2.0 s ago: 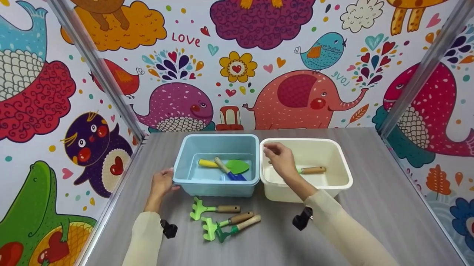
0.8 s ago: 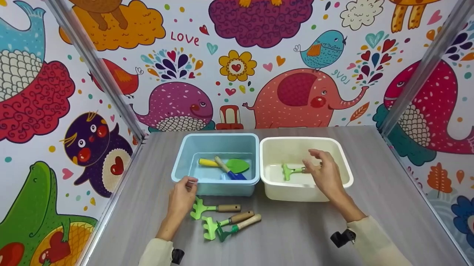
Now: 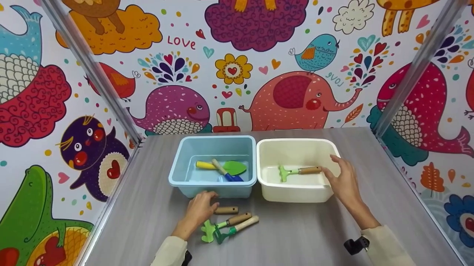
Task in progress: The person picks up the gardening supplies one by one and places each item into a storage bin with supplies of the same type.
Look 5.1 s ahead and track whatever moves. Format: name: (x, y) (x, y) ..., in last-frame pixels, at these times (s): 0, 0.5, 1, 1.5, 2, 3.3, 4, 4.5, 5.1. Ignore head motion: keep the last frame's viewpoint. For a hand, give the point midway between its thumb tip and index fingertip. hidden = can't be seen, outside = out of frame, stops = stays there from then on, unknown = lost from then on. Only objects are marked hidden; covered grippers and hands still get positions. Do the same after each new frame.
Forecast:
light green hand rake with wooden handle: (213, 211) (213, 211) (213, 211) (213, 211) (213, 211) (213, 210) (215, 207) (216, 207) (220, 202)
left hand: (218, 205) (223, 205) (222, 208) (217, 216) (221, 215) (225, 213) (228, 210) (229, 211) (236, 205)
right hand: (328, 165) (340, 171) stops

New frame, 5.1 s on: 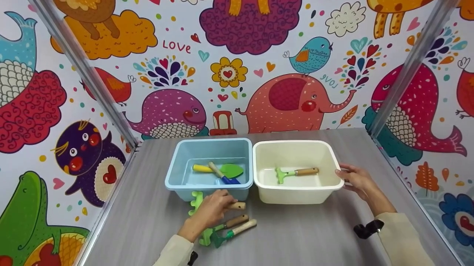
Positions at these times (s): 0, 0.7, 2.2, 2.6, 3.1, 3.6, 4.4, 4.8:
light green hand rake with wooden handle: (217, 205) (228, 201) (251, 186) (256, 184) (258, 174) (260, 165) (264, 158) (265, 160)
left hand: (233, 208) (242, 200) (251, 172) (255, 170) (256, 159) (255, 152) (255, 146) (258, 149)

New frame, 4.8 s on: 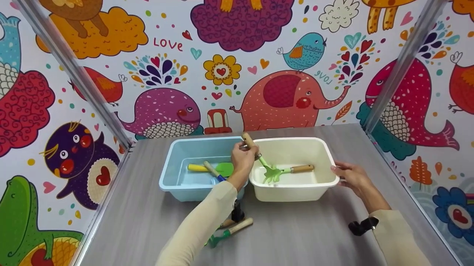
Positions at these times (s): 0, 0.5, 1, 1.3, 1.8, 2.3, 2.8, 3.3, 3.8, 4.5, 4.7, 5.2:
light green hand rake with wooden handle: (261, 159) (261, 159) (265, 162) (268, 163) (271, 163) (276, 170) (291, 181) stops
left hand: (253, 147) (255, 148) (265, 151) (272, 156) (276, 159) (277, 164) (282, 160) (276, 160) (271, 169) (261, 187) (256, 192) (244, 201)

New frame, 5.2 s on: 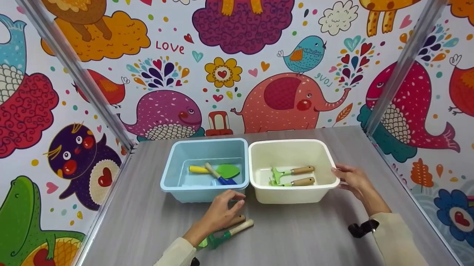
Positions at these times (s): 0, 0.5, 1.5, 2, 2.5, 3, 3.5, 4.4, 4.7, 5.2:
light green hand rake with wooden handle: (221, 226) (221, 226) (221, 226) (221, 226) (221, 226) (221, 226) (220, 225) (218, 222) (217, 221) (216, 218)
left hand: (245, 202) (240, 208) (231, 215) (231, 217) (234, 221) (234, 225) (234, 224) (231, 221) (230, 219) (229, 215)

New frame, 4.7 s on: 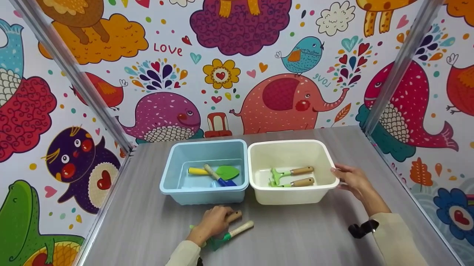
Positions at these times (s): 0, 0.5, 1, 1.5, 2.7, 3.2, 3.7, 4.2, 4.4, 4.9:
light green hand rake with wooden handle: (217, 223) (216, 220) (215, 220) (216, 218) (226, 208) (229, 204) (235, 199) (243, 187) (244, 177) (248, 172)
left hand: (230, 221) (228, 217) (227, 218) (228, 217) (241, 207) (244, 203) (249, 197) (259, 185) (259, 176) (262, 171)

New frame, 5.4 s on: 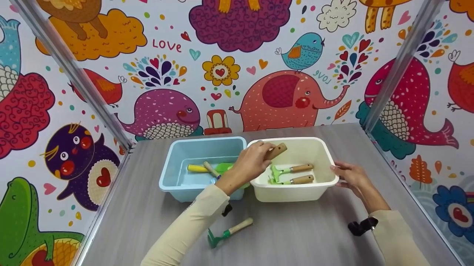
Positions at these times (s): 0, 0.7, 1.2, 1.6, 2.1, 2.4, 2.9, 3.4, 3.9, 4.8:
light green hand rake with wooden handle: (260, 164) (265, 168) (267, 162) (270, 161) (271, 161) (271, 157) (270, 155) (266, 158) (263, 161) (261, 166)
left hand: (274, 159) (277, 159) (275, 153) (277, 151) (277, 151) (273, 147) (271, 142) (267, 148) (265, 151) (263, 161)

